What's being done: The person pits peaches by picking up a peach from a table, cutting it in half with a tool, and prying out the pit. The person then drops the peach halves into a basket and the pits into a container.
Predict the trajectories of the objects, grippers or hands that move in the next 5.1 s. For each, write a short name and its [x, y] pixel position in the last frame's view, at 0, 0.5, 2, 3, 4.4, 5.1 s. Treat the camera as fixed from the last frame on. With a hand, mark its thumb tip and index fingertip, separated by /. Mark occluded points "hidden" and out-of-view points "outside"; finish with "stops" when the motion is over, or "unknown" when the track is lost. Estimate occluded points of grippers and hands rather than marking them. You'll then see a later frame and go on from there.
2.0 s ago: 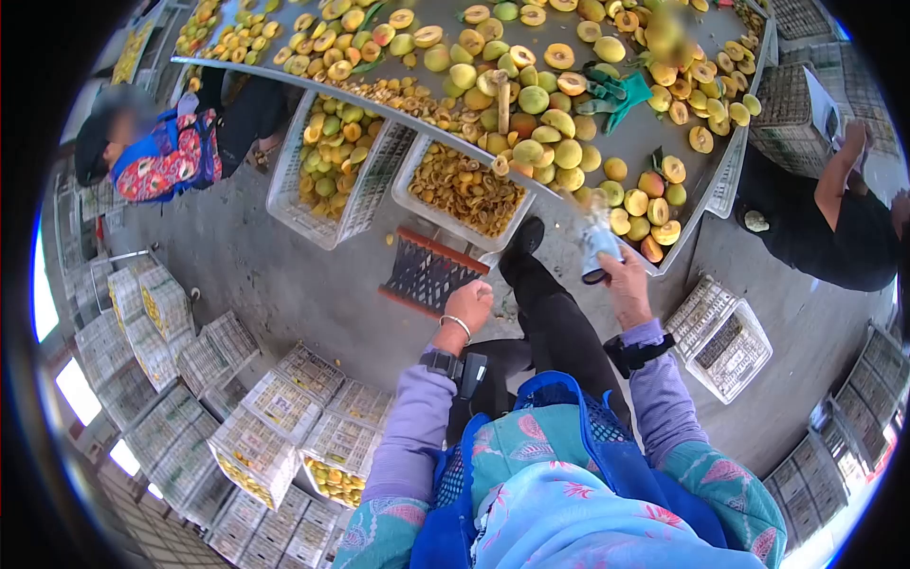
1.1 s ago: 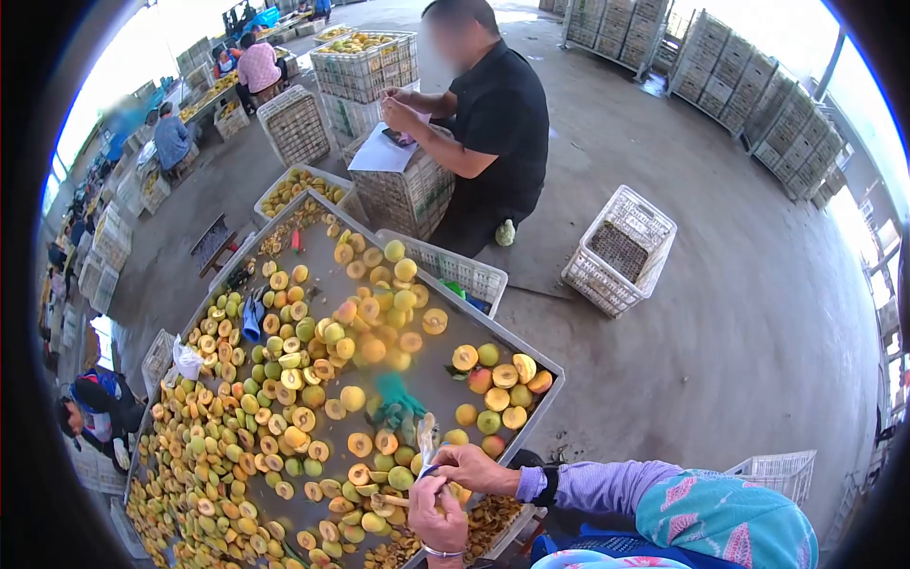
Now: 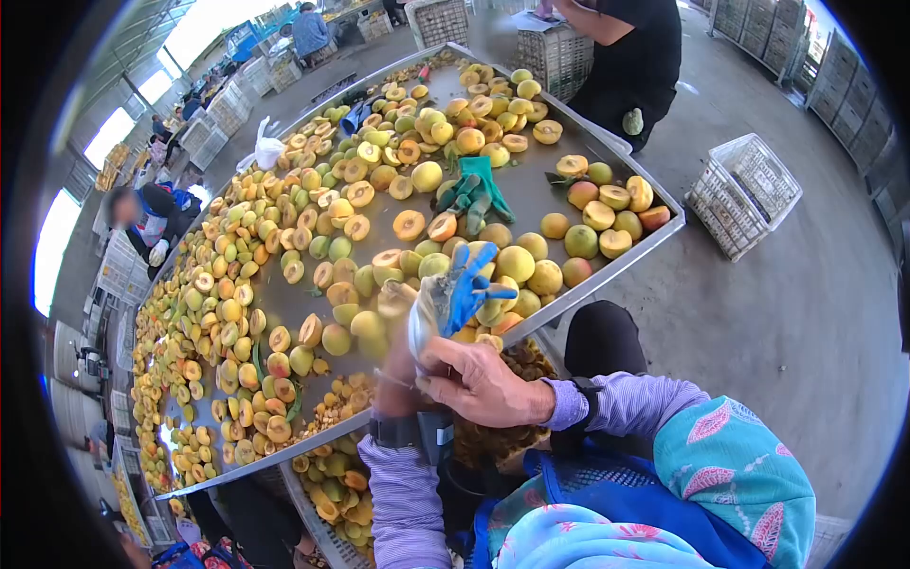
blue and white work glove: [452, 299] [495, 341] [504, 348] [460, 329] hidden hidden
green work glove: [475, 191] [475, 191] [475, 191] [475, 191] [471, 190] [491, 375]
left hand: [419, 271]/[442, 248] [465, 364]/[482, 316] [465, 291]/[547, 257] [452, 348]/[468, 310] [343, 324]/[378, 326] [450, 346]/[475, 340]
right hand: [427, 382]/[430, 371] [507, 457]/[510, 451] [553, 289]/[562, 270] [471, 429]/[475, 417] [461, 158]/[468, 157] [503, 367]/[487, 351]

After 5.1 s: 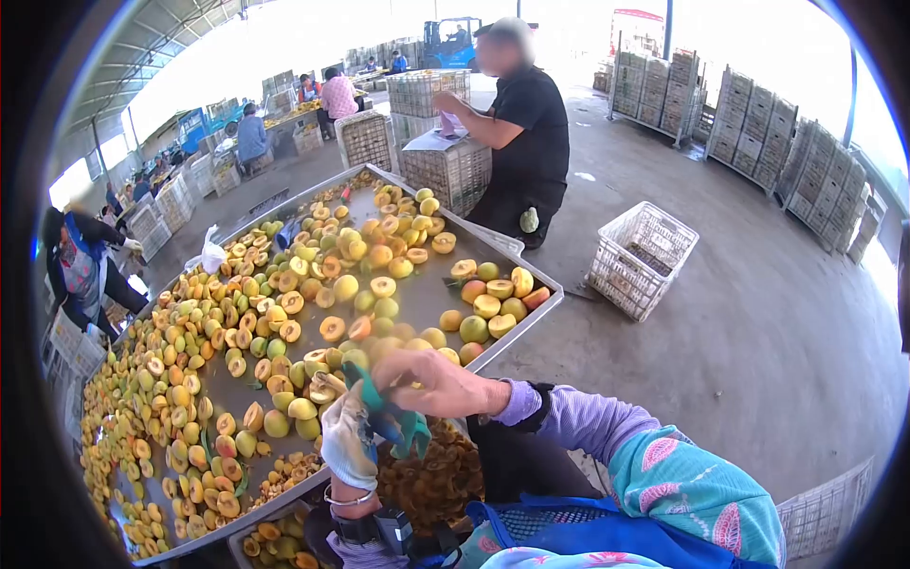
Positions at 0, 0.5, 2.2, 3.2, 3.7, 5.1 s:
green work glove: [390, 413] [405, 416] [404, 355] [406, 334] [375, 355] hidden
left hand: [354, 384]/[375, 388] [376, 408]/[393, 412] [430, 364]/[416, 381] [400, 376]/[393, 383] [408, 387]/[420, 395] [290, 398]/[285, 394]
right hand: [393, 398]/[381, 388] [394, 395]/[393, 395] [395, 368]/[388, 363] [384, 300]/[373, 314] [358, 310]/[342, 320] [337, 382]/[339, 380]

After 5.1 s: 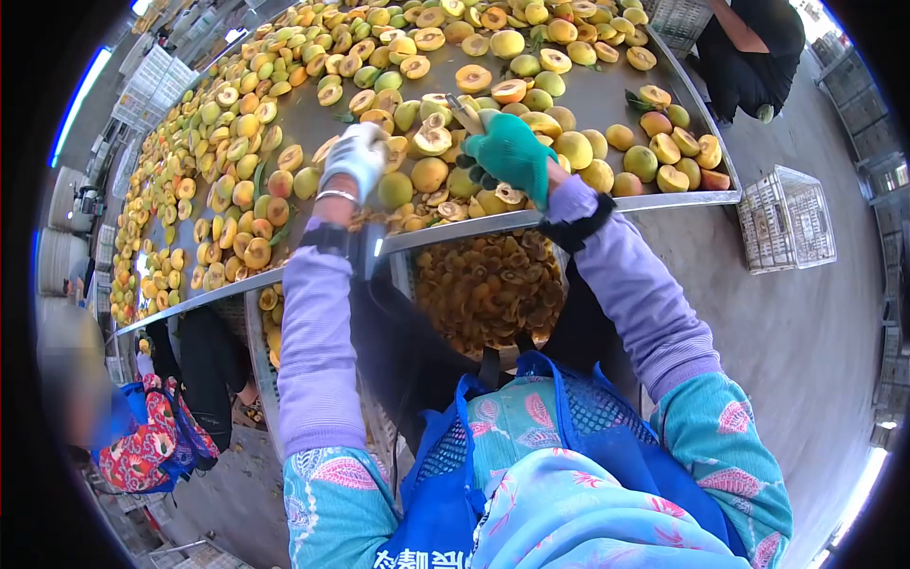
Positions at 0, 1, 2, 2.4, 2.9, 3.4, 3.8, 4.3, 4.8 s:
wooden-handled pitting tool: [468, 119] [469, 229] [455, 265] [458, 288] [483, 227] [469, 226] [481, 235] [535, 230] [584, 223]
peach half: [375, 131] [441, 220] [459, 241] [320, 327] hidden hidden hidden hidden hidden
peach half: [395, 189] [395, 189] [395, 189] [395, 189] [391, 179] [439, 217] [447, 227] [559, 211] [582, 206]
left hand: [385, 141]/[381, 134] [438, 216]/[440, 194] [436, 198]/[474, 214] [303, 291]/[324, 301] [380, 171]/[398, 164] [406, 184]/[445, 175] [432, 218]/[435, 196] [546, 174]/[538, 182] [578, 181]/[575, 182]
right hand: [463, 139]/[465, 137] [464, 249]/[479, 233] [452, 269]/[443, 315] [469, 288]/[469, 325] [477, 229]/[474, 261] [462, 240]/[472, 242] [470, 243]/[469, 247] [519, 226]/[491, 252] [566, 219]/[532, 242]

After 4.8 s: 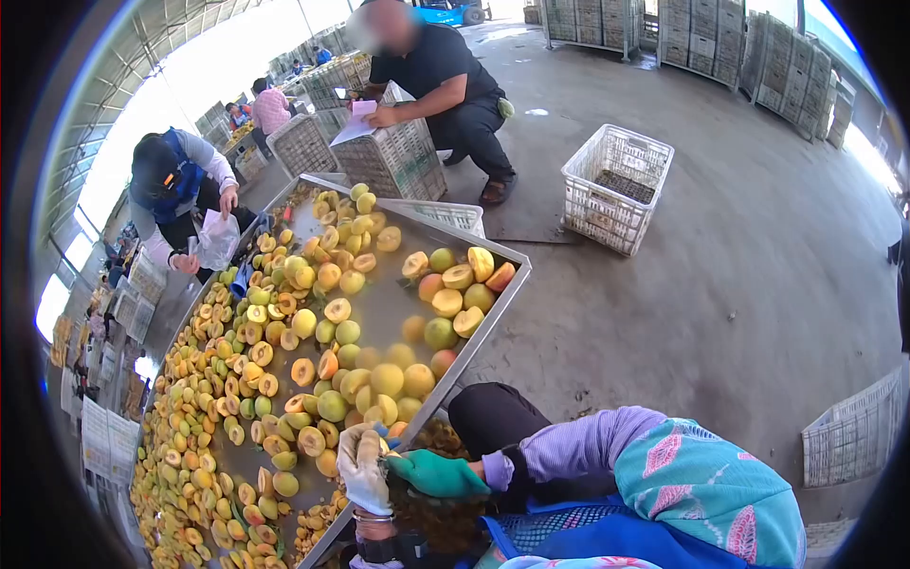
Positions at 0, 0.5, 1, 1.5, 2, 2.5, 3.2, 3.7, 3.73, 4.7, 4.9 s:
wooden-handled pitting tool: [390, 457] [374, 453] [322, 394] [343, 441] [349, 498] [346, 499] [345, 506] [340, 500] [340, 500] hidden hidden
peach half: [380, 448] [358, 445] hidden hidden hidden hidden hidden hidden hidden hidden hidden
peach half: hidden hidden [339, 445] [327, 492] [339, 510] [335, 506] [331, 505] [338, 485] [337, 484] hidden hidden
left hand: [369, 432]/[373, 430] [343, 429]/[353, 426] [339, 440]/[335, 423] [294, 492]/[308, 465] [306, 500]/[320, 482] [299, 495]/[321, 479] [301, 500]/[315, 488] [312, 472]/[328, 468] [314, 472]/[330, 467] [423, 386]/[443, 394] [422, 385]/[443, 395]
right hand: [381, 462]/[382, 484] [369, 451]/[379, 468] [316, 408]/[330, 400] [345, 450]/[359, 460] [353, 510]/[363, 501] [351, 510]/[359, 500] [344, 515]/[352, 511] [337, 497]/[359, 529] [337, 496]/[360, 529] [395, 401]/[398, 435] [406, 393]/[409, 425]

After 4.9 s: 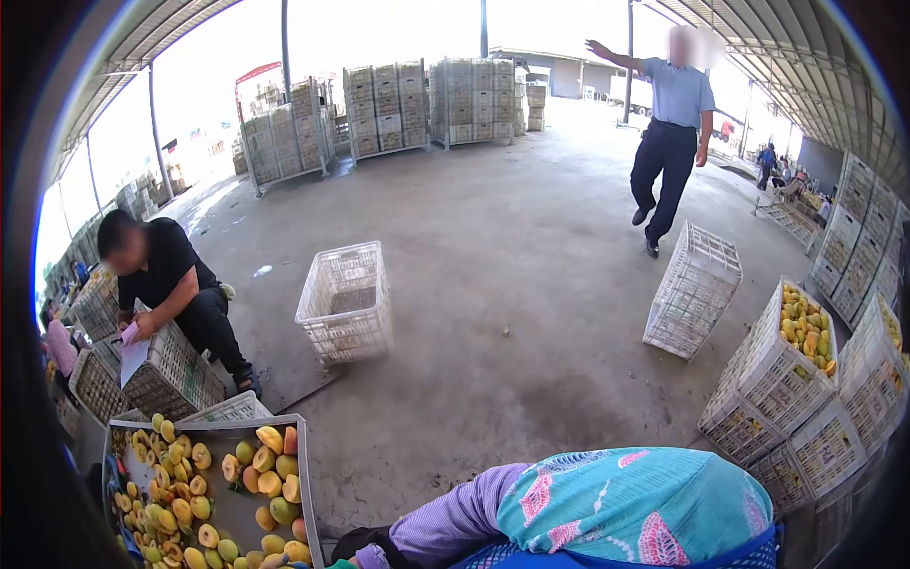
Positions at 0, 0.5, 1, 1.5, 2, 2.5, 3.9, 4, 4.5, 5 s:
left hand: [281, 545]/[300, 544] outside unknown
right hand: [285, 560]/outside outside outside outside outside outside outside outside outside outside

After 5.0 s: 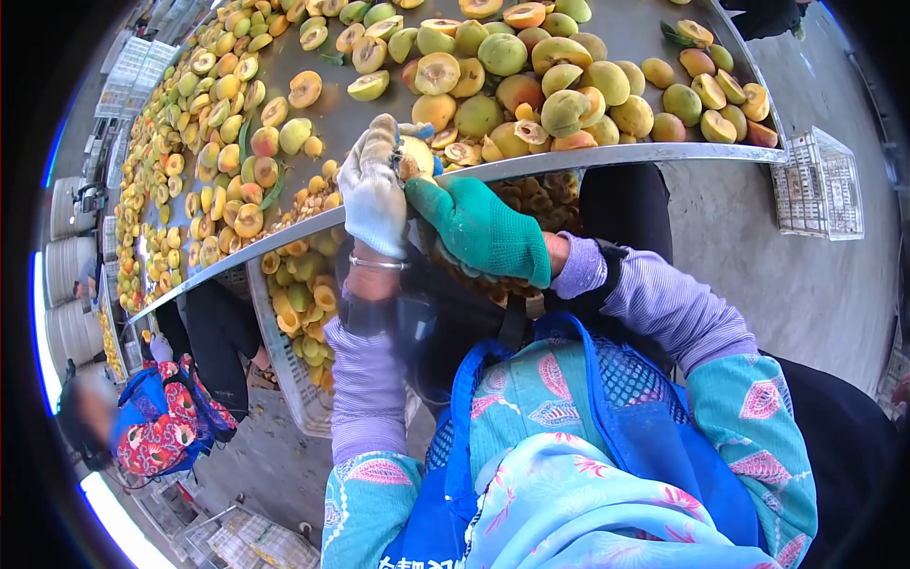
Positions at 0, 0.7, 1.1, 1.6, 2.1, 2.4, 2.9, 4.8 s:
wooden-handled pitting tool: [415, 179] [460, 269] [460, 148] [441, 160] [440, 168] [452, 191] [502, 112] [400, 262]
peach half: [368, 85] [368, 85] [386, 97] [422, 147] [434, 147] [454, 139] [501, 91] [271, 297]
left hand: [386, 129]/[404, 126] [299, 244]/[289, 256] [396, 77]/[382, 78] [376, 123]/[403, 106] [394, 114]/[429, 116] [429, 129]/[434, 110] [472, 48]/[505, 51] [289, 277]/[268, 255]
right hand: [408, 186]/[421, 222] [456, 242]/[463, 294] [455, 157]/[459, 193] [443, 197]/[439, 180] [451, 201]/[428, 175] [455, 165]/[443, 234] [512, 110]/[511, 189] [434, 263]/[443, 315]

